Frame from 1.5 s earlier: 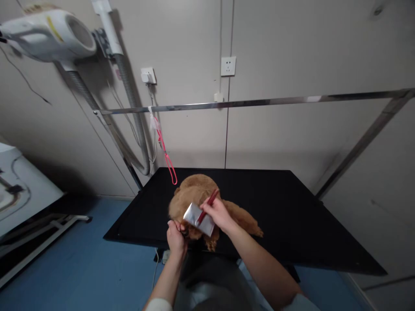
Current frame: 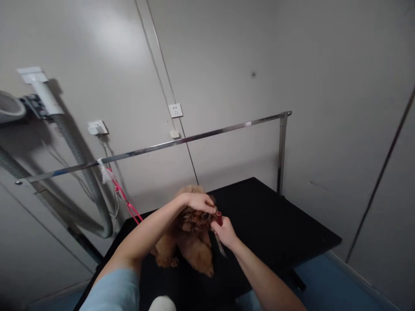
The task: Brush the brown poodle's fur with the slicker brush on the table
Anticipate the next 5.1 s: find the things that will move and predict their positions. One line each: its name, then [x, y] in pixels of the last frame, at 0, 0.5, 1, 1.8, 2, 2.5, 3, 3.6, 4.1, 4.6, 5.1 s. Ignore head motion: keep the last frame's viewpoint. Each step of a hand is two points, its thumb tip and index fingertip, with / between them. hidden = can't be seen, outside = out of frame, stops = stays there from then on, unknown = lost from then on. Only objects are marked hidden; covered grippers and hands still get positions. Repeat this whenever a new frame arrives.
red-handled slicker brush: [219, 232] [199, 247] [185, 217] [191, 226] [197, 215] [186, 225] [195, 203] [193, 220] [192, 214] [200, 206] [209, 222]
brown poodle: [190, 232] [186, 219] [178, 213] [184, 218] [184, 218] [183, 217] [182, 216] [183, 219] [183, 220] [185, 223] [188, 226]
left hand: [217, 213]/[212, 215] [210, 173]/[208, 181] [201, 171]/[202, 177] [206, 175]/[207, 182] [204, 173]/[204, 181] unknown
right hand: [213, 222]/[215, 228] [207, 235]/[201, 242] [188, 218]/[182, 220] [191, 228]/[188, 229] [193, 223]/[190, 224] [187, 226]/[188, 225] [194, 210]/[191, 217] [196, 216]/[194, 227] [193, 213]/[190, 222] [197, 208]/[196, 215] [210, 220]/[209, 226]

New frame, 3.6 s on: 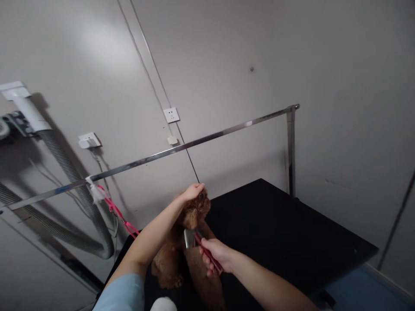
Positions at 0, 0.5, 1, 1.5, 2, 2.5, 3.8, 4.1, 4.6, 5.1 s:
red-handled slicker brush: [198, 241] [197, 233] [205, 222] [217, 240] [218, 226] [208, 246] [215, 216] [219, 223] [206, 225] [205, 266]
brown poodle: [187, 240] [186, 242] [190, 245] [193, 247] [194, 247] [187, 252] [191, 245] [192, 247] [189, 246] [187, 250]
right hand: [202, 235]/[200, 250] [198, 232]/[195, 243] [202, 225]/[201, 233] [218, 238]/[218, 246] [216, 241]/[216, 248] [209, 242]/[207, 252] [224, 222]/[225, 227] [226, 226]/[229, 232] [209, 237]/[208, 245] [208, 250]/[208, 262]

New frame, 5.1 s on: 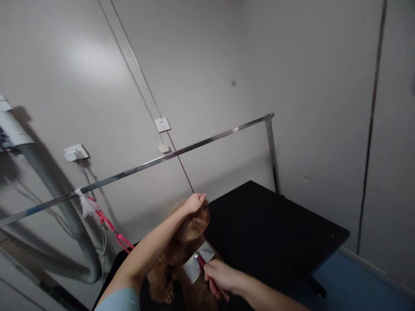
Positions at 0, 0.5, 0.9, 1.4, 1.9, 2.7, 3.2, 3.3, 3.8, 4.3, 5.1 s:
red-handled slicker brush: [201, 263] [205, 229] [197, 254] [196, 225] [191, 258] [189, 230] [197, 262] [198, 248] [220, 223] [209, 229] [231, 223]
brown poodle: [183, 251] [185, 250] [180, 251] [180, 246] [182, 245] [179, 256] [182, 255] [182, 258] [191, 253] [190, 252] [199, 254]
left hand: [206, 194]/[205, 203] [207, 199]/[205, 209] [203, 199]/[200, 208] [200, 192]/[198, 203] [202, 193]/[198, 203] [194, 197]/[189, 207] [205, 203]/[201, 212] [209, 204]/[205, 213] [216, 203]/[212, 212] [212, 196]/[211, 206] [222, 202]/[219, 211]
right hand: [203, 248]/[204, 260] [200, 246]/[198, 256] [194, 248]/[194, 260] [192, 239]/[192, 247] [190, 253]/[193, 260] [185, 251]/[185, 257] [196, 260]/[195, 265] [202, 258]/[201, 264] [226, 228]/[229, 231] [215, 240]/[213, 249] [237, 228]/[240, 232]

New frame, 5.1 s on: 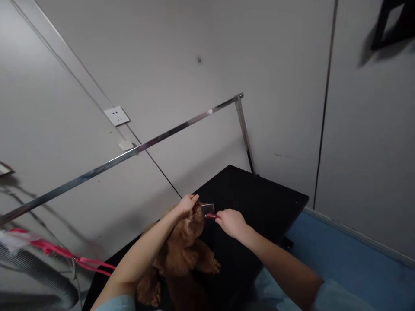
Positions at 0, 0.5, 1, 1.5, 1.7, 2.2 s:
red-handled slicker brush: [209, 215] [223, 214] [212, 213] [203, 218] [198, 228] [179, 268]
brown poodle: [179, 254] [181, 249] [180, 246] [179, 251] [176, 263] [167, 262]
left hand: [199, 195]/[197, 204] [205, 192]/[201, 202] [204, 187]/[202, 197] [200, 193]/[196, 203] [194, 199]/[191, 210] [177, 206]/[171, 218]
right hand: [215, 219]/[218, 222] [223, 215]/[227, 219] [220, 216]/[223, 219] [210, 224]/[211, 230] [205, 238]/[205, 247] [176, 278]/[179, 284]

